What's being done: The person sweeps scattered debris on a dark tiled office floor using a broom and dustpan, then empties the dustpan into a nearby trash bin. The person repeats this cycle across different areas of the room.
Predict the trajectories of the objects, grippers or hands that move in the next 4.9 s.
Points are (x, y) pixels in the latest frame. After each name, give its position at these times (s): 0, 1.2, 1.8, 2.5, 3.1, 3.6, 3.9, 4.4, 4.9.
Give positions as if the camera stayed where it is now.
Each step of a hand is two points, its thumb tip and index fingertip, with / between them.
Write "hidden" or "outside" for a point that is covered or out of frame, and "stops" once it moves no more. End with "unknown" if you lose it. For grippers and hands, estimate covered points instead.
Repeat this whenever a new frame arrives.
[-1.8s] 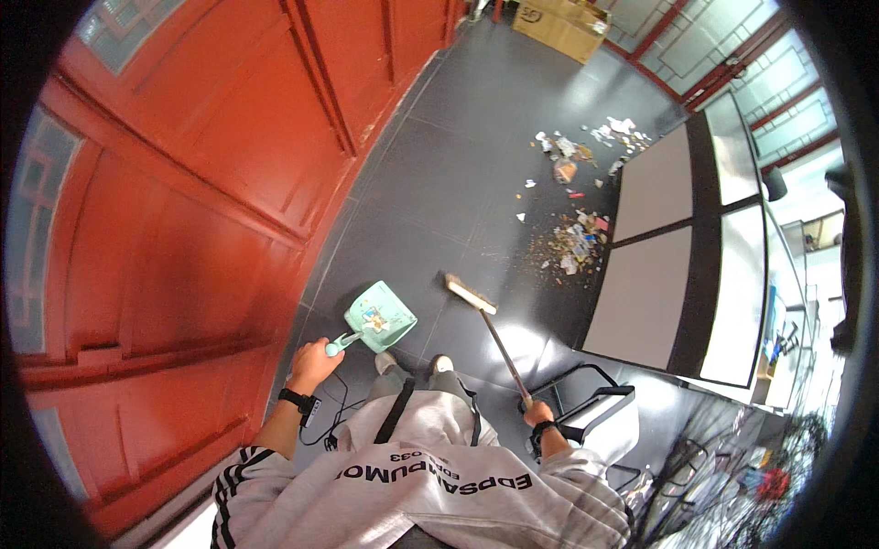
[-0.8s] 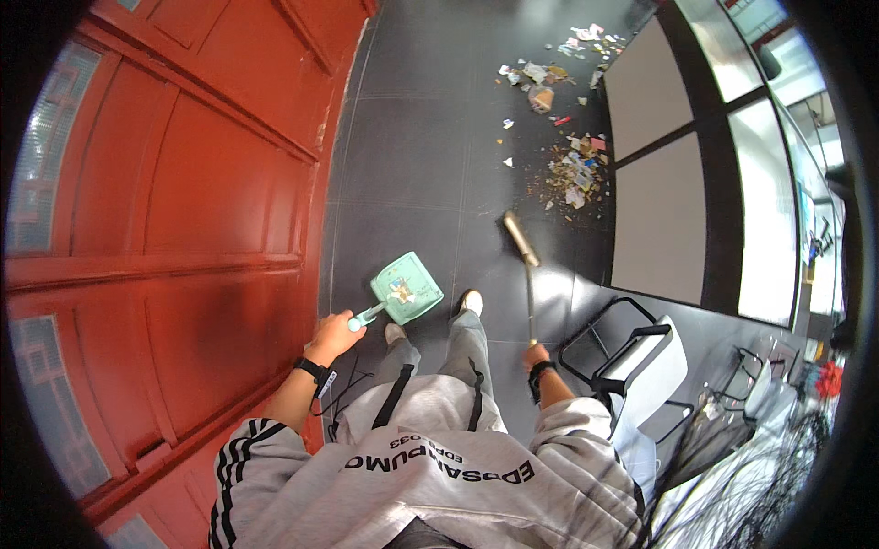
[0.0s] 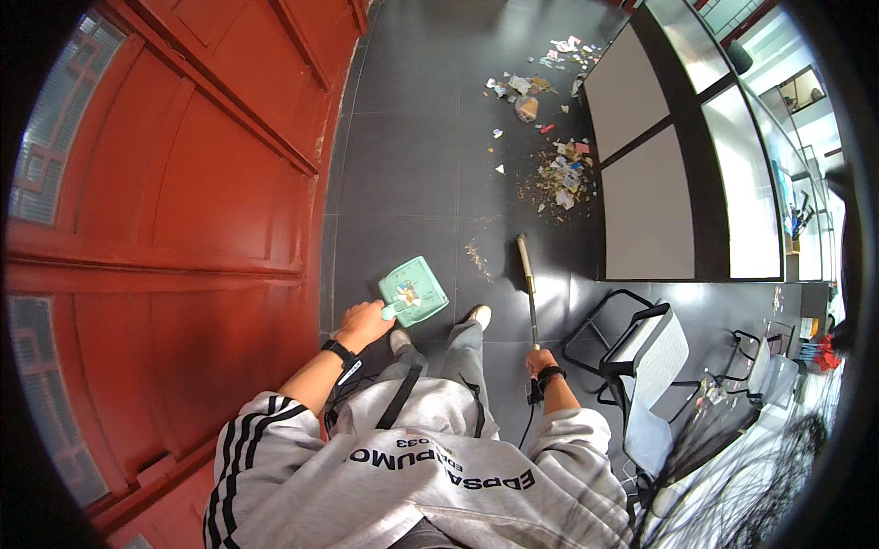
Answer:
mint green long-handled dustpan: (412, 291) (393, 289) (372, 287) (374, 293) (360, 300) (354, 300) (351, 295) (348, 294) (434, 239)
long-handled broom with beige head: (527, 273) (471, 232) (418, 258) (472, 246) (398, 282) (434, 256) (410, 264) (403, 264) (547, 210)
left hand: (392, 317)/(380, 310) (366, 324)/(355, 320) (361, 308)/(351, 307) (353, 320)/(343, 315) (362, 322)/(354, 317) (333, 322)/(323, 317) (340, 317)/(330, 312) (337, 311)/(328, 306) (401, 265)/(387, 263)
right hand: (523, 366)/(526, 368) (508, 328)/(512, 332) (477, 349)/(484, 350) (516, 348)/(516, 352) (453, 385)/(457, 389) (481, 364)/(483, 368) (450, 370)/(456, 370) (483, 377)/(486, 379) (553, 316)/(553, 320)

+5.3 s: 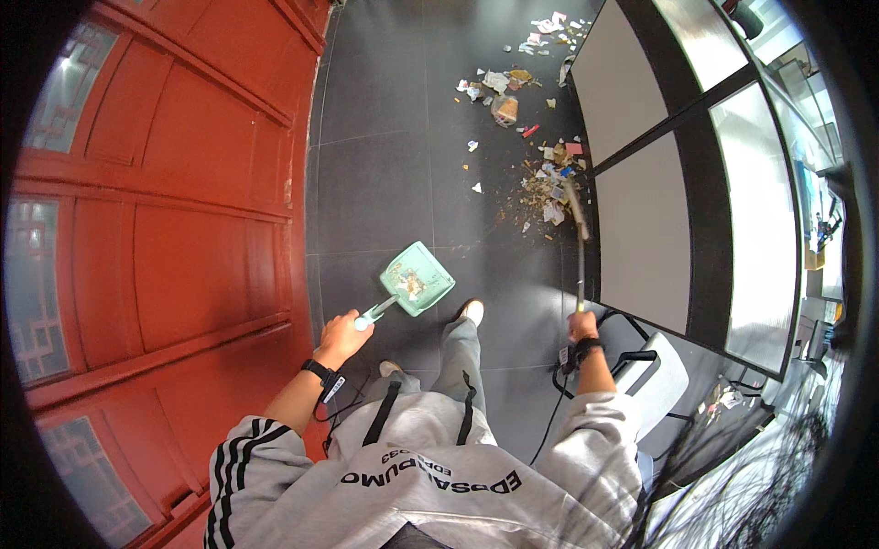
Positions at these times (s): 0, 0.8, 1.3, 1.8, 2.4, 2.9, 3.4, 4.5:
mint green long-handled dustpan: (416, 279) (426, 271) (426, 264) (430, 263) (430, 262) (428, 250) (421, 256) (422, 245)
long-handled broom with beige head: (578, 222) (536, 229) (584, 233) (555, 237) (589, 214) (582, 201) (544, 216) (576, 197)
left hand: (370, 326)/(357, 323) (385, 303)/(372, 302) (381, 310)/(367, 311) (388, 306)/(373, 304) (394, 298)/(379, 296) (387, 300)/(373, 301) (391, 289)/(379, 288) (385, 296)/(372, 296)
right hand: (565, 313)/(564, 321) (533, 335)/(533, 339) (541, 309)/(539, 314) (532, 345)/(534, 348) (549, 290)/(547, 293) (531, 271)/(532, 275) (538, 330)/(540, 335) (530, 285)/(533, 287)

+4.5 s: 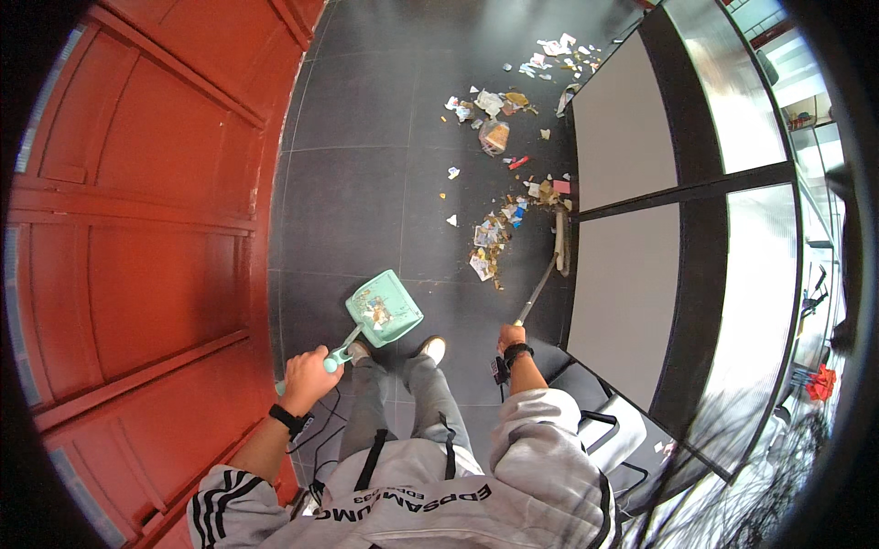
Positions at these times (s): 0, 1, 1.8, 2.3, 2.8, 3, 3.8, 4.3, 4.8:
mint green long-handled dustpan: (383, 309) (334, 339) (316, 347) (320, 350) (308, 356) (302, 350) (310, 344) (301, 351) (284, 344)
long-handled broom with beige head: (560, 250) (460, 306) (452, 338) (364, 346) (405, 282) (391, 260) (403, 313) (438, 310) (321, 315)
left hand: (338, 363)/(324, 362) (333, 356)/(327, 348) (322, 379)/(317, 370) (324, 377)/(319, 368) (296, 381)/(288, 375) (298, 372)/(290, 369) (290, 380)/(281, 372) (281, 367)/(273, 353) (280, 364)/(276, 355)
right hand: (497, 338)/(500, 340) (479, 426)/(481, 432) (447, 441)/(451, 445) (442, 466)/(444, 470) (451, 393)/(454, 400) (439, 361)/(444, 363) (490, 411)/(498, 406) (461, 425)/(468, 428) (387, 430)/(390, 432)

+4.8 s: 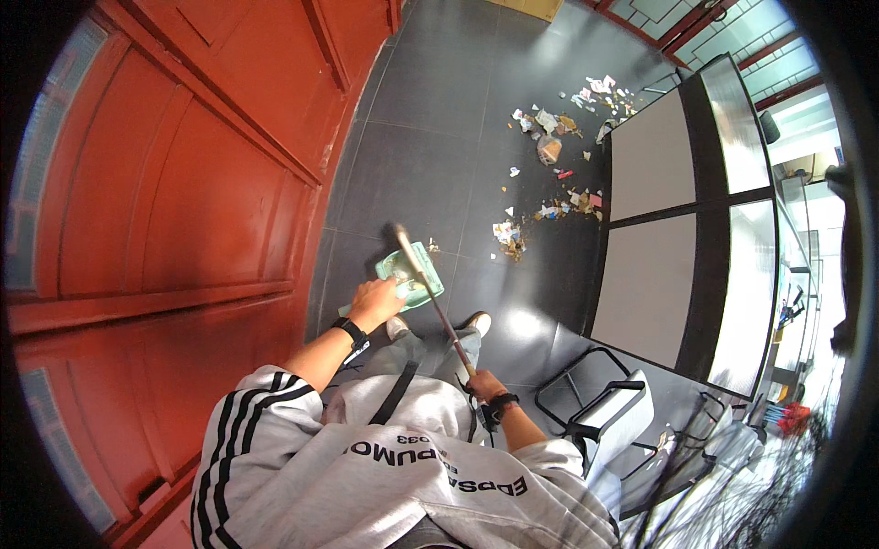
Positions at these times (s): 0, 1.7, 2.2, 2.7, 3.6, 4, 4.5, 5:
mint green long-handled dustpan: (408, 277) (365, 264) (351, 260) (351, 256) (339, 294) (341, 409) (367, 519) outside
long-handled broom with beige head: (416, 266) (441, 200) (371, 254) (449, 231) (423, 230) (366, 302) (332, 438) (350, 518)
left hand: (400, 296)/(392, 289) (356, 292)/(345, 290) (354, 285)/(345, 279) (348, 278)/(341, 272) (343, 371)/(331, 375) (376, 451)/(383, 458) (411, 526)/(424, 525) outside
right hand: (468, 382)/(469, 386) (485, 282)/(487, 289) (479, 338)/(484, 342) (495, 335)/(497, 337) (518, 290)/(523, 292) (477, 273)/(474, 273) (341, 377)/(341, 376) (326, 475)/(322, 475)

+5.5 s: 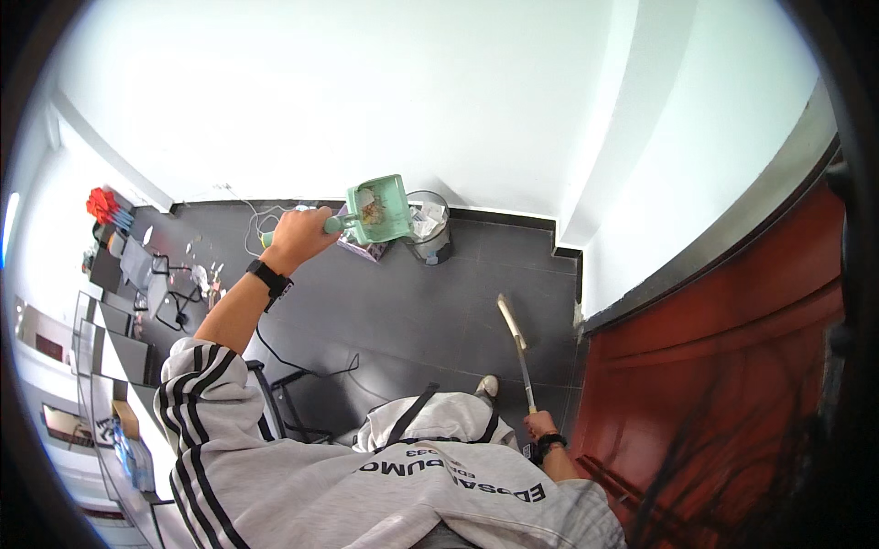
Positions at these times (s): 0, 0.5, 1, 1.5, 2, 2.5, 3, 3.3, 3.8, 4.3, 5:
mint green long-handled dustpan: (376, 210) (397, 182) (405, 175) (373, 178) (317, 297) (291, 377) (236, 349) (203, 325) (191, 313) (183, 322) (168, 346)
long-handled broom with beige head: (515, 331) (527, 325) (527, 324) (518, 325) (480, 331) (387, 334) (270, 302) (250, 288) (240, 289) (202, 293) (183, 328)
left hand: (336, 230)/(321, 227) (370, 203)/(361, 192) (375, 204)/(367, 193) (349, 199)/(334, 191) (252, 339)/(242, 345) (276, 413)/(276, 423) (237, 381)/(240, 393) (201, 358)/(203, 371) (192, 341)/(195, 351) (184, 335)/(188, 343) (168, 345)/(171, 350)
right hand: (523, 420)/(526, 422) (514, 416)/(515, 419) (514, 420)/(515, 422) (511, 420)/(513, 422) (513, 413)/(514, 415) (453, 371)/(460, 373) (330, 310)/(329, 308) (297, 281)/(296, 277) (268, 261)/(276, 260) (222, 256)/(220, 254) (189, 282)/(189, 280)

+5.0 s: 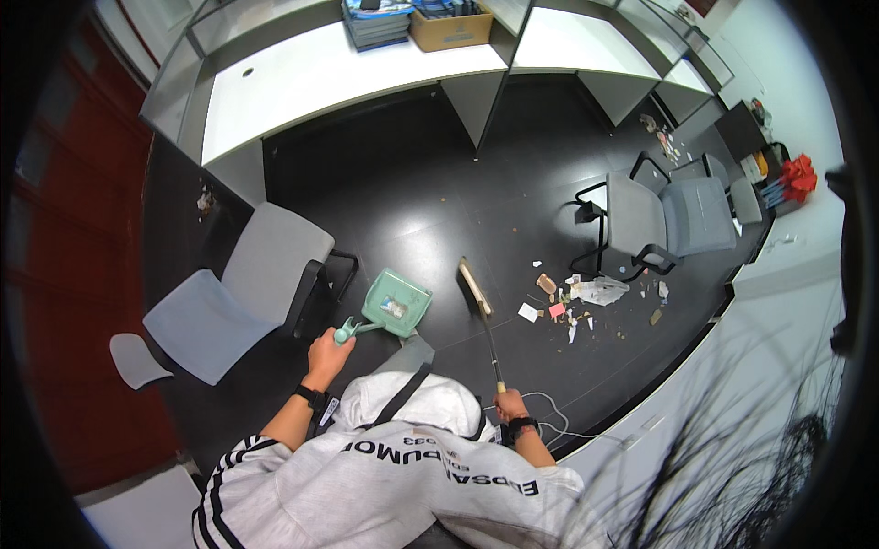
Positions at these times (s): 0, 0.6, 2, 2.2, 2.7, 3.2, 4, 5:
mint green long-handled dustpan: (396, 303) (374, 258) (354, 348) (342, 349) (324, 329) (333, 329) (333, 330) (317, 260)
long-handled broom with beige head: (478, 296) (459, 197) (411, 274) (387, 268) (326, 252) (325, 252) (384, 251) (334, 184)
left hand: (354, 337)/(339, 338) (354, 309)/(339, 317) (355, 396)/(349, 406) (351, 400)/(348, 411) (353, 408)/(351, 418) (358, 401)/(356, 413) (349, 387)/(346, 398) (343, 331)/(348, 350)
right hand: (494, 398)/(496, 401) (512, 272)/(513, 276) (504, 310)/(511, 310) (496, 291)/(502, 290) (426, 249)/(427, 246) (435, 235)/(432, 232) (498, 234)/(497, 229) (388, 151)/(387, 152)

